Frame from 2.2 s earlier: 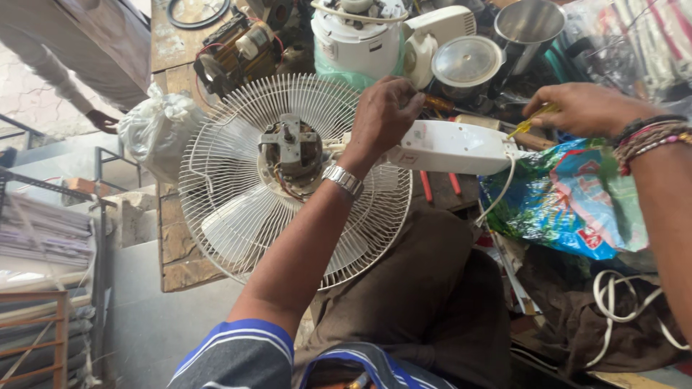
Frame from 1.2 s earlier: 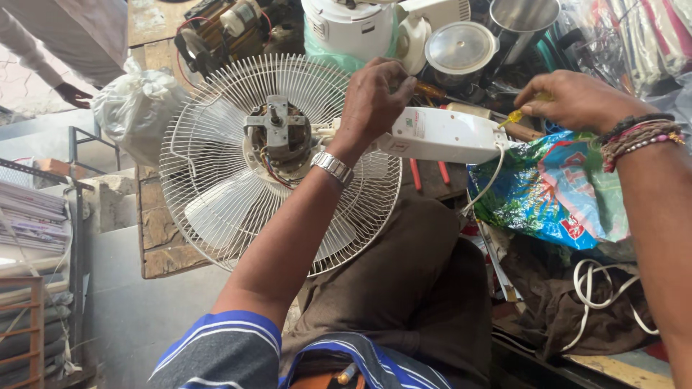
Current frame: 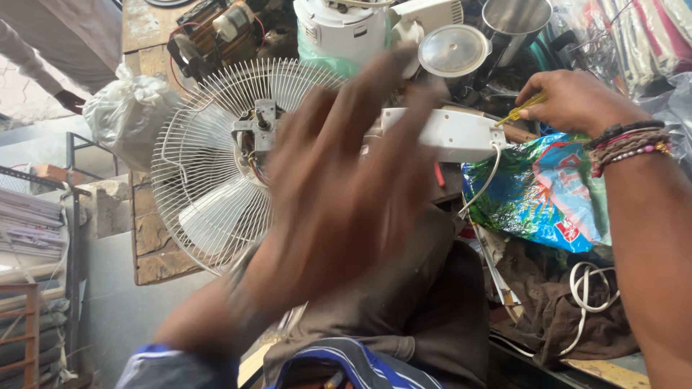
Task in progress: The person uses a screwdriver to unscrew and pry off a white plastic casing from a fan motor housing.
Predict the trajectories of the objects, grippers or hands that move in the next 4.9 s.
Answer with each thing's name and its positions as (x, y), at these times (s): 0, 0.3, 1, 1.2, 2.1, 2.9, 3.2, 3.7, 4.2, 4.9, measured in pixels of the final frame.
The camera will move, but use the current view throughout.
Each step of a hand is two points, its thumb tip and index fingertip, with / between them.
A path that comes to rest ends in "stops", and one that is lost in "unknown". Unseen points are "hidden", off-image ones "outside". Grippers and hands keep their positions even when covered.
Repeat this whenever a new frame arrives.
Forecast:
yellow-handled screwdriver: (519, 110) (520, 113) (524, 113) (523, 113) (522, 116) (542, 124) (525, 133) (520, 133) (510, 144) (508, 142)
right hand: (526, 116)/(526, 100) (520, 107)/(530, 94) (523, 101)/(536, 101) (525, 118)/(523, 106) (523, 117)/(531, 101) (545, 117)/(560, 111) (524, 125)/(541, 124) (518, 126)/(526, 124) (545, 114)/(541, 107) (549, 105)/(536, 113)

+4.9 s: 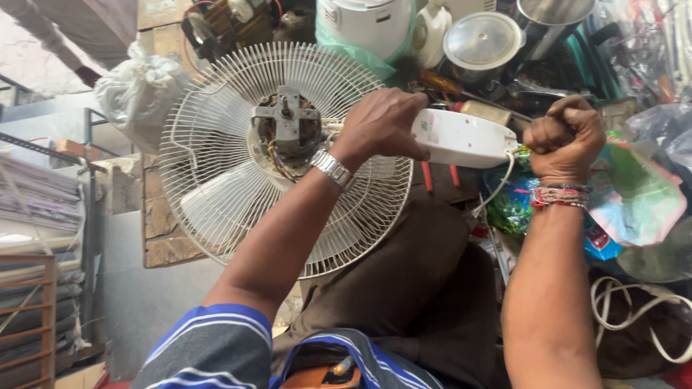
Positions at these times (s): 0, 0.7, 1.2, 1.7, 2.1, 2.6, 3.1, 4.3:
yellow-handled screwdriver: (526, 146) (538, 144) (529, 151) (555, 136) (556, 135) (550, 144) (544, 144) (552, 143)
right hand: (571, 109)/(558, 118) (573, 123)/(574, 113) (575, 114)/(566, 116) (556, 125)/(564, 127) (568, 127)/(563, 116) (551, 134)/(566, 132) (549, 142)/(553, 136) (551, 149)/(551, 141)

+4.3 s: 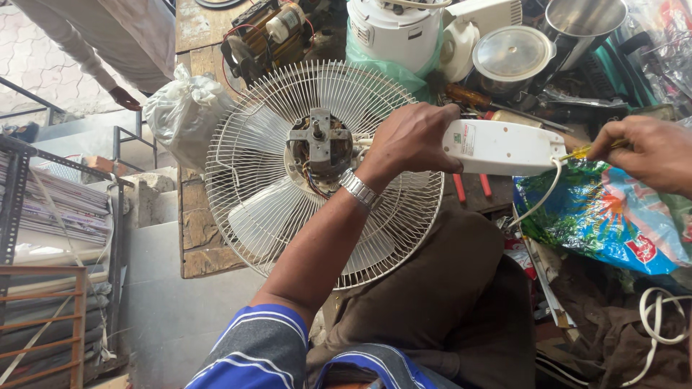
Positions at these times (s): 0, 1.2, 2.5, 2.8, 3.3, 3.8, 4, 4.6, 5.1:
yellow-handled screwdriver: (588, 151) (590, 152) (598, 150) (589, 149) (594, 151) (595, 147) (592, 153) (591, 140) (603, 144)
right hand: (588, 158)/(587, 149) (590, 147)/(609, 130) (600, 141)/(601, 132) (597, 144)/(600, 141) (596, 159)/(594, 145) (588, 135)/(593, 131) (595, 130)/(608, 137) (584, 144)/(580, 123) (594, 146)/(595, 147)

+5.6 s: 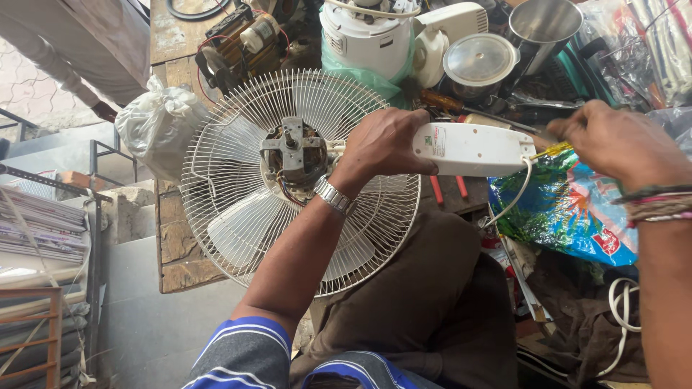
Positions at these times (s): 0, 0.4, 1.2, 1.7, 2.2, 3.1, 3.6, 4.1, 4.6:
yellow-handled screwdriver: (556, 149) (553, 152) (490, 203) (478, 188) (470, 189) (468, 220) (450, 206) stops
left hand: (431, 168)/(421, 132) (434, 167)/(418, 135) (437, 102)/(408, 121) (439, 107)/(411, 125) (446, 133)/(417, 126) (437, 160)/(421, 125) (444, 170)/(436, 129) (446, 163)/(447, 124) (448, 164)/(448, 118)
right hand: (561, 136)/(583, 131) (555, 142)/(572, 133) (481, 204)/(488, 190) (482, 195)/(481, 187) (478, 197)/(473, 183) (459, 211)/(456, 202) (497, 170)/(479, 170) (488, 171)/(477, 178) (486, 174)/(473, 180)

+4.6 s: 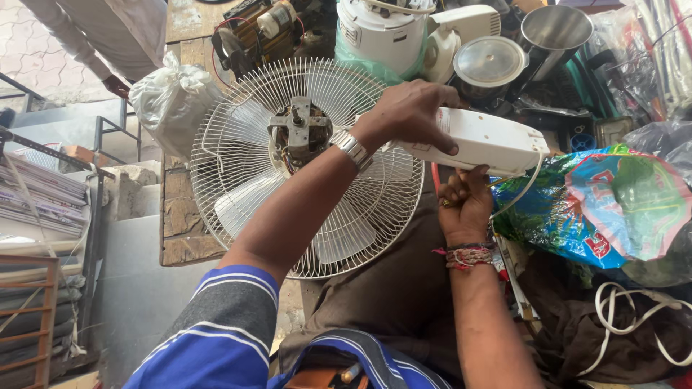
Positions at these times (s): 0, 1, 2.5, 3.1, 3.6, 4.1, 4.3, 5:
yellow-handled screwdriver: (444, 201) (486, 147) (437, 122) (439, 122) (443, 116) (440, 118) (439, 116) (436, 122)
white plastic fan casing: (478, 140) (462, 140) (470, 147) (470, 150) (470, 149) (469, 150) stops
left hand: (448, 153)/(451, 109) (416, 158)/(415, 115) (417, 154)/(420, 112) stops
right hand: (484, 168)/(472, 174) (480, 164)/(497, 133) (439, 106)/(454, 104) (431, 109)/(447, 99) (439, 110)/(446, 96) (434, 109)/(441, 91) (438, 119)/(443, 106) (435, 131)/(437, 113)

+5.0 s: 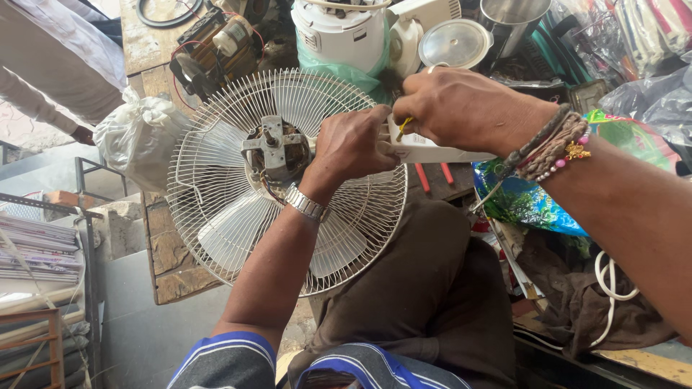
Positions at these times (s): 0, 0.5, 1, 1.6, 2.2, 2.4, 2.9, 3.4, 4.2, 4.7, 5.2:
yellow-handled screwdriver: (405, 125) (412, 123) (427, 108) (420, 217) (422, 200) (423, 199) (451, 214) (506, 166) (464, 158) (436, 145) (437, 142)
white plastic fan casing: (446, 151) (446, 149) (451, 145) (455, 134) (449, 137) (448, 136) (453, 139) (456, 142) (466, 138) (463, 137) (460, 140)
left hand: (396, 158)/(389, 115) (398, 158)/(390, 114) (399, 157)/(390, 116) (413, 147)/(386, 114) (412, 142)/(385, 94) (410, 144)/(386, 95) (399, 166)/(394, 120) (389, 168)/(394, 132) (401, 166)/(397, 131) (394, 167)/(398, 129) (394, 166)/(396, 130)
right hand: (406, 135)/(405, 116) (410, 107)/(405, 97) (411, 115)/(418, 96) (450, 162)/(435, 165) (468, 156)/(450, 151) (468, 154)/(451, 154) (462, 177)/(453, 181) (484, 162)/(501, 156) (457, 162)/(468, 149) (427, 153)/(440, 135) (420, 150)/(435, 132)

